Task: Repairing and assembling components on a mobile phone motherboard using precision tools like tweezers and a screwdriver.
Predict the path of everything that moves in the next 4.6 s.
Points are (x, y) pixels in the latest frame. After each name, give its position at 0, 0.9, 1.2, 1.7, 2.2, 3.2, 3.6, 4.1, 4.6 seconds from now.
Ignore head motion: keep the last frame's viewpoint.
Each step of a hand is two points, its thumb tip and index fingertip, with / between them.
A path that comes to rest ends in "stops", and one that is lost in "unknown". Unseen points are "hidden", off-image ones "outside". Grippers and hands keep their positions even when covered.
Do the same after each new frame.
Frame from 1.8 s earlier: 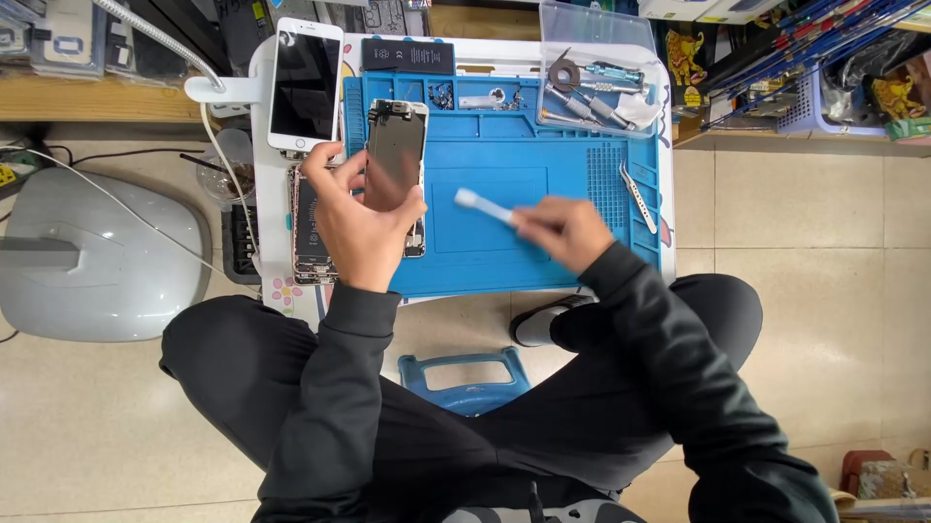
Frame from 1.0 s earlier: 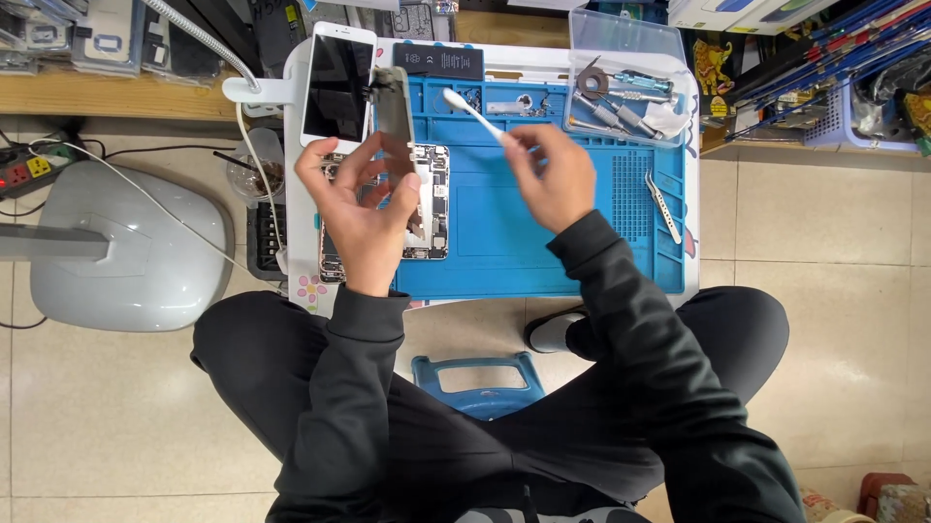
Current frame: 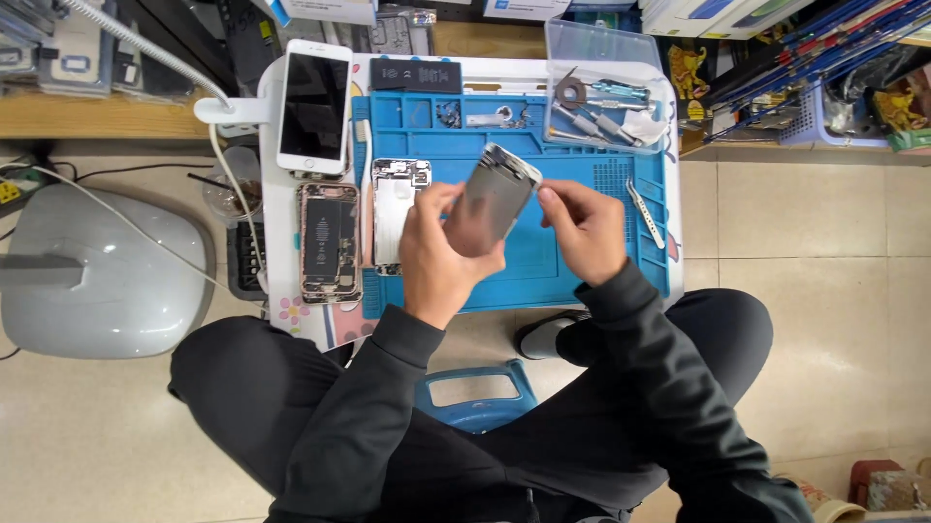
phone screen assembly: (490, 200) (520, 221) (522, 225) (522, 215) (519, 209) stops
silver precision screwdriver: (610, 126) (610, 126) (610, 126) (610, 126) (610, 126) (641, 168) (610, 179) (603, 169) (648, 158)
left hand: (496, 245)/(453, 190) (500, 245)/(537, 212) (507, 238)/(534, 207) (501, 210)/(500, 212) (495, 207)/(501, 211) (501, 195)/(502, 200) (500, 199)/(502, 204) (500, 201)/(503, 202) (501, 207)/(501, 202)
right hand: (546, 190)/(532, 186) (570, 211)/(569, 197) (571, 219)/(573, 210) (572, 212)/(576, 209) (579, 206)/(576, 199) (614, 171)/(621, 159) (598, 188)/(601, 183) (592, 193)/(595, 171) (621, 169)/(649, 142)

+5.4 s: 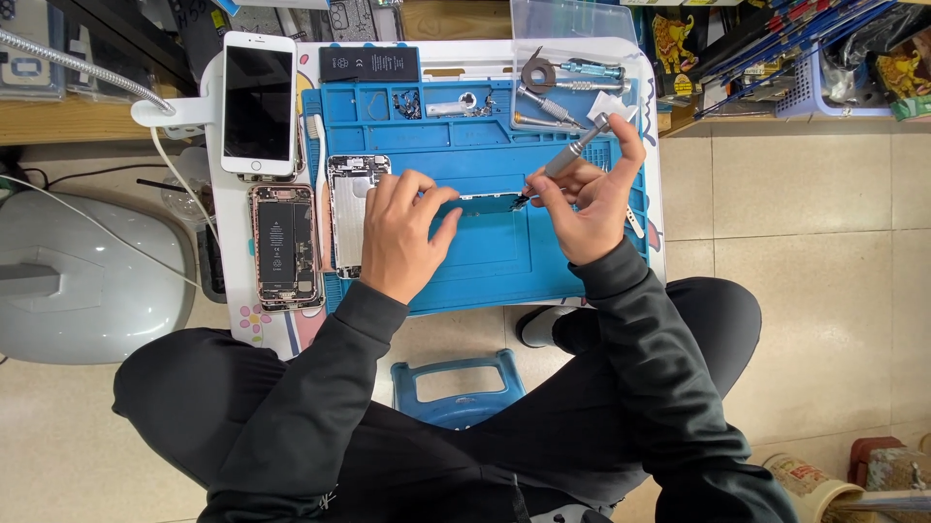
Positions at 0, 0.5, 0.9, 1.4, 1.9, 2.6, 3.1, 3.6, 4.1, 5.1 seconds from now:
silver precision screwdriver: (567, 155) (556, 162) (552, 167) (546, 170) (545, 172) (535, 172) (534, 173) (531, 173) (533, 174) (537, 168)
right hand: (539, 176)/(613, 116) (528, 184)/(592, 131) (528, 185)/(580, 141) (524, 188)/(570, 150) (527, 182)/(559, 159) (544, 162)/(546, 161) (523, 171)/(540, 170) (527, 167)/(538, 166) (531, 166)/(544, 166) (528, 187)/(561, 140)

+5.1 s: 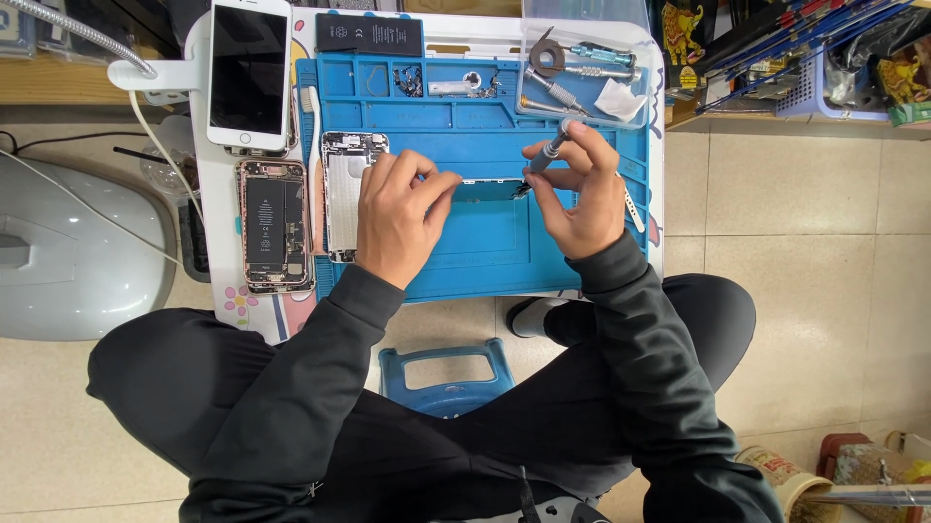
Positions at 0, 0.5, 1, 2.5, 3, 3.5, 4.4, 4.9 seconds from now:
silver precision screwdriver: (545, 154) (552, 152) (618, 103) (583, 96) stops
curved metal tweezers: (631, 205) (631, 205) (631, 205) (631, 205) (647, 134) (656, 103) (660, 94) (576, 176)
right hand: (534, 174)/(575, 126) (537, 175)/(588, 124) (586, 106)/(659, 88) (621, 132)/(623, 131) (655, 154)/(656, 143) (649, 114)/(646, 125) (670, 114)/(675, 104) (593, 196)/(587, 178)

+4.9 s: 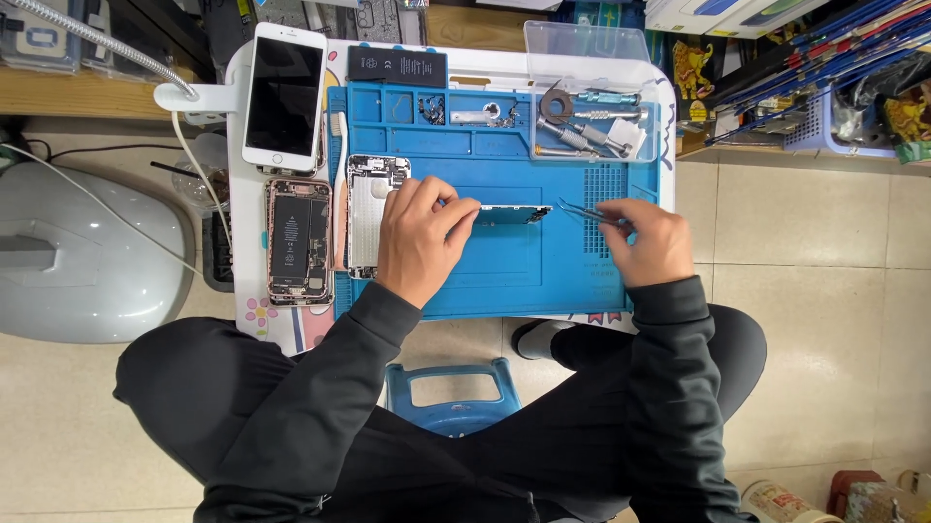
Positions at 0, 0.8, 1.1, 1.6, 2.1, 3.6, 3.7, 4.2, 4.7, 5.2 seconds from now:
curved metal tweezers: (599, 216) (634, 210) (601, 216) (599, 213) (594, 215) (595, 214) (595, 213) (700, 199) (682, 199) (679, 198)
right hand: (605, 225)/(599, 207) (586, 202)/(590, 198) (565, 210)/(568, 207) (568, 207)/(570, 208) (561, 211)/(563, 210) (564, 211)/(565, 212) (566, 210)/(566, 212) (675, 196)/(674, 199) (659, 203)/(661, 211) (658, 205)/(662, 212)

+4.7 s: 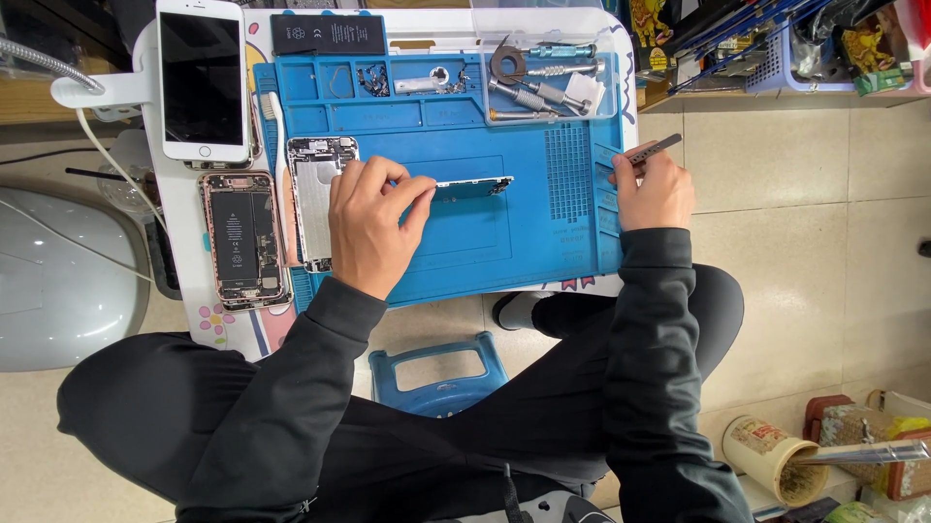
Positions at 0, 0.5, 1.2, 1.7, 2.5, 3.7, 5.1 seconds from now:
silver precision screwdriver: (551, 94) (551, 94) (551, 94) (551, 94) (570, 92) (471, 158) (449, 170)
curved metal tweezers: (646, 153) (644, 151) (545, 197) (484, 186) stops
left hand: (429, 185)/(429, 191) (429, 185)/(429, 191) (427, 185)/(427, 191) (427, 189)/(422, 196) (395, 194)/(391, 197) (410, 194)/(413, 196) (409, 193)/(411, 192)
right hand: (624, 160)/(626, 167) (623, 161)/(628, 168) (557, 176)/(551, 164) (565, 135)/(560, 129) (567, 94)/(573, 83) (493, 140)/(480, 142) (448, 167)/(452, 151)

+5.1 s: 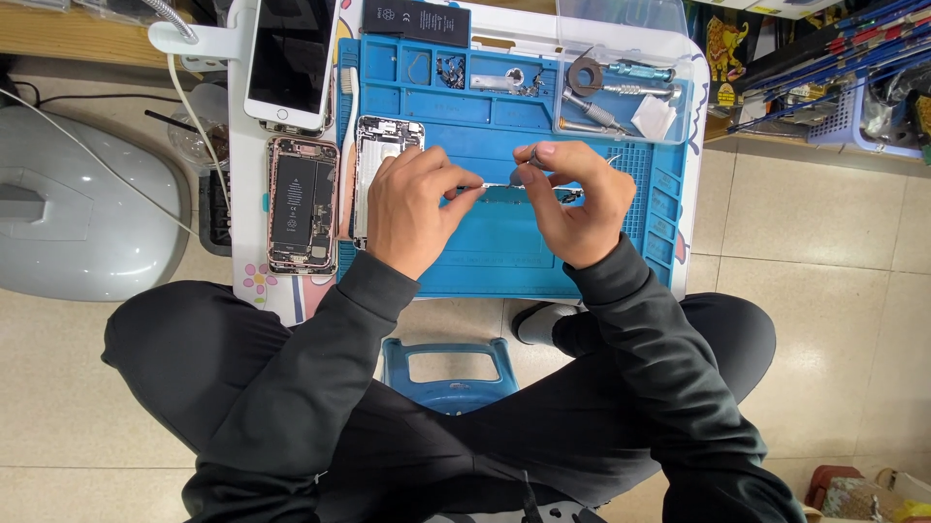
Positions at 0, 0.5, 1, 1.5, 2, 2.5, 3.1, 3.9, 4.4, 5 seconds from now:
silver precision screwdriver: (525, 169) (527, 168) (525, 168) (527, 170) (522, 169) (518, 163) (529, 162) (535, 205) (507, 220) (604, 194)
right hand: (522, 166)/(533, 151) (523, 162)/(533, 153) (531, 160)/(532, 153) (521, 163)/(532, 157) (528, 162)/(524, 154) (503, 176)/(527, 140) (518, 182)/(552, 130) (509, 222)/(575, 172) (484, 233)/(527, 202) (555, 198)/(656, 179)

